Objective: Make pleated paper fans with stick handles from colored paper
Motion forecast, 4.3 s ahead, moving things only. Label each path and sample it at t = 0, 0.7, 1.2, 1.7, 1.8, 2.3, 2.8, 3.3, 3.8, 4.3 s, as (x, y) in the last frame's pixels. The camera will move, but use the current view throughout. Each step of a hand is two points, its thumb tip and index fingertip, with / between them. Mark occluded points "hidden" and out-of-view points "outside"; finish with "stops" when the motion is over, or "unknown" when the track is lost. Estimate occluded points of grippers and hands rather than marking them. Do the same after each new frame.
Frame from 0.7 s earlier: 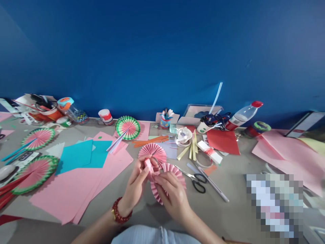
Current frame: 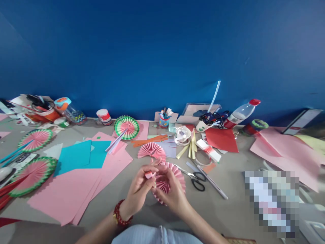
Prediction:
folded pink pleated paper: (150, 175) (136, 174) (144, 176) (151, 178) (149, 177) (147, 176) (144, 175) (146, 172) (145, 170) (147, 169)
pink pleated paper with yellow stripe: (168, 183) (166, 186) (167, 190) (161, 179) (160, 178) (160, 180) (155, 176) (151, 181) (149, 181) (150, 179)
left hand: (154, 176)/(157, 172) (147, 170)/(143, 178) (159, 184)/(161, 187) (157, 176)/(159, 174) (157, 174)/(157, 173) (158, 173)/(158, 173) (154, 171)/(156, 171) (146, 178)/(157, 164) (140, 162)/(149, 173) unknown
right hand: (153, 187)/(156, 172) (175, 186)/(162, 173) (175, 184)/(168, 180) (164, 176)/(163, 174) (165, 176)/(161, 173) (162, 175)/(162, 165) (155, 182)/(155, 172) (153, 187)/(151, 184) (151, 186)/(151, 186) (150, 184)/(151, 185)

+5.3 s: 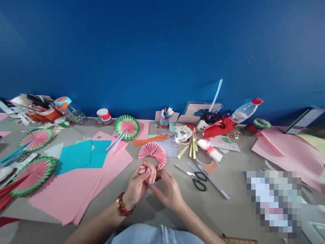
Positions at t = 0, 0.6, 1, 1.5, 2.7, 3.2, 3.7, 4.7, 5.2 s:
folded pink pleated paper: (146, 169) (155, 172) (157, 170) (157, 169) hidden (185, 131) stops
pink pleated paper with yellow stripe: (154, 176) (162, 176) (163, 176) (163, 174) hidden (187, 132) stops
left hand: (151, 169)/(151, 173) (157, 178)/(157, 168) (155, 168)/(155, 165) (153, 169)/(153, 167) (161, 173)/(164, 175) (162, 174)/(164, 179) stops
right hand: (151, 184)/(152, 180) (163, 184)/(163, 174) (167, 185)/(167, 166) (162, 188)/(167, 161) (187, 132)/(178, 126) (185, 134)/(186, 118) (189, 128)/(184, 121) (185, 137)/(184, 139) (183, 137)/(181, 134)

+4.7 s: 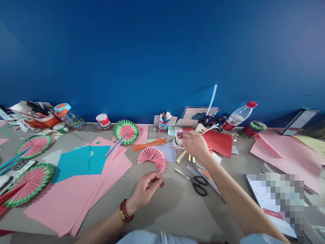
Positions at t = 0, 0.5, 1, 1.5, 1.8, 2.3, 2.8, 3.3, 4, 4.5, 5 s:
pink pleated fan with orange rim: (152, 156) (152, 156) (152, 156) (148, 155) (150, 160) (154, 171) (151, 176) (155, 177) (150, 173) (143, 156) (154, 178)
left hand: (162, 180)/(164, 185) (161, 179)/(163, 184) (160, 178)/(162, 183) (157, 177)/(157, 181) (151, 169)/(152, 167) (148, 167)/(151, 165) (150, 171)/(150, 164) (154, 175)/(155, 169) (149, 171)/(150, 166) (142, 156)/(142, 152) (153, 172)/(160, 181)
right hand: (184, 141)/(183, 143) (181, 141)/(180, 138) (180, 145)/(178, 141) (153, 161)/(153, 160) (155, 169)/(154, 169) (165, 172)/(162, 167) (188, 160)/(188, 160) (161, 176)/(159, 164) (163, 174)/(159, 172) (163, 173)/(161, 171) (167, 174)/(163, 164)

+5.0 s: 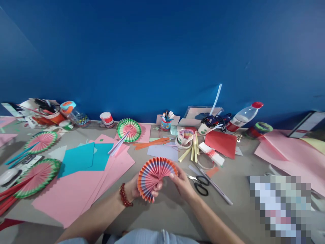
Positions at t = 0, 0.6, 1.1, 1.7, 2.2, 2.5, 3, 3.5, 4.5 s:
pink pleated fan with orange rim: (156, 176) (161, 169) (163, 165) (162, 164) (161, 162) (159, 165) (142, 160) (145, 161) (150, 163)
left hand: (155, 170)/(162, 179) (155, 168)/(157, 164) (154, 165)/(156, 163) (151, 162)/(153, 162) (149, 162)/(149, 160) (155, 167)/(154, 163) (143, 157)/(145, 157) (144, 158)/(144, 156) (148, 161)/(149, 159)
right hand: (168, 173)/(165, 162) (173, 165)/(170, 162) (173, 162)/(172, 161) (173, 164)/(174, 164) (172, 167)/(173, 165) (169, 169)/(170, 167) (159, 179)/(158, 180) (161, 173)/(162, 158) (194, 175)/(188, 170)

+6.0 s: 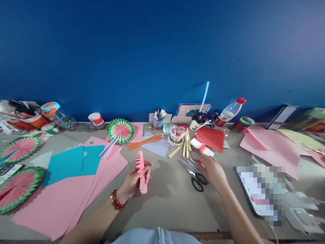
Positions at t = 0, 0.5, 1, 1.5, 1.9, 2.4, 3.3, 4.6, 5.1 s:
pink pleated fan with orange rim: (142, 172) (144, 172) (142, 172) (139, 171) (141, 170) (141, 171) (146, 183) (141, 174) (121, 162)
thin white tape roll: (198, 157) (206, 153) (185, 154) (155, 172) (154, 171) (152, 166) (153, 164) (148, 159) (133, 149)
left hand: (148, 167)/(152, 165) (149, 167)/(154, 163) (147, 167)/(152, 164) (143, 167)/(147, 161) (144, 164)/(147, 162) (146, 167)/(150, 165) (150, 178)/(153, 180) (144, 172)/(147, 174) (134, 158)/(135, 159)
right hand: (198, 162)/(196, 161) (213, 150)/(211, 153) (189, 164)/(186, 155) (163, 180)/(156, 170) (160, 175)/(153, 165) (157, 180)/(150, 171) (158, 173)/(160, 167) (162, 171)/(157, 175) (178, 171)/(175, 172)

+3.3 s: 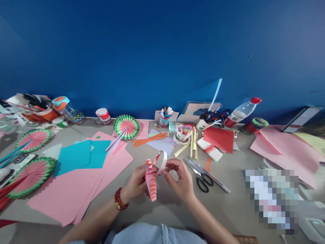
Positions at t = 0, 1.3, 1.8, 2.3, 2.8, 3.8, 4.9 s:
pink pleated fan with orange rim: (151, 180) (147, 170) (127, 157) (150, 170) (149, 174) (154, 186) (151, 190)
thin white tape roll: (160, 161) (155, 156) (140, 146) (164, 163) (172, 167) (172, 167) hidden
short white tape strip: hidden hidden hidden (162, 145) (164, 140) (172, 137) (158, 172)
left hand: (155, 175)/(158, 177) (149, 169)/(152, 170) (140, 154)/(141, 155) (156, 167)/(158, 164) (159, 168)/(158, 171) (160, 181)/(165, 165) (159, 185)/(164, 164)
right hand: (164, 170)/(166, 164) (168, 169)/(163, 172) (184, 170)/(182, 171) (168, 167)/(165, 151) (154, 179)/(164, 145) (165, 159)/(173, 140) (162, 166)/(162, 166)

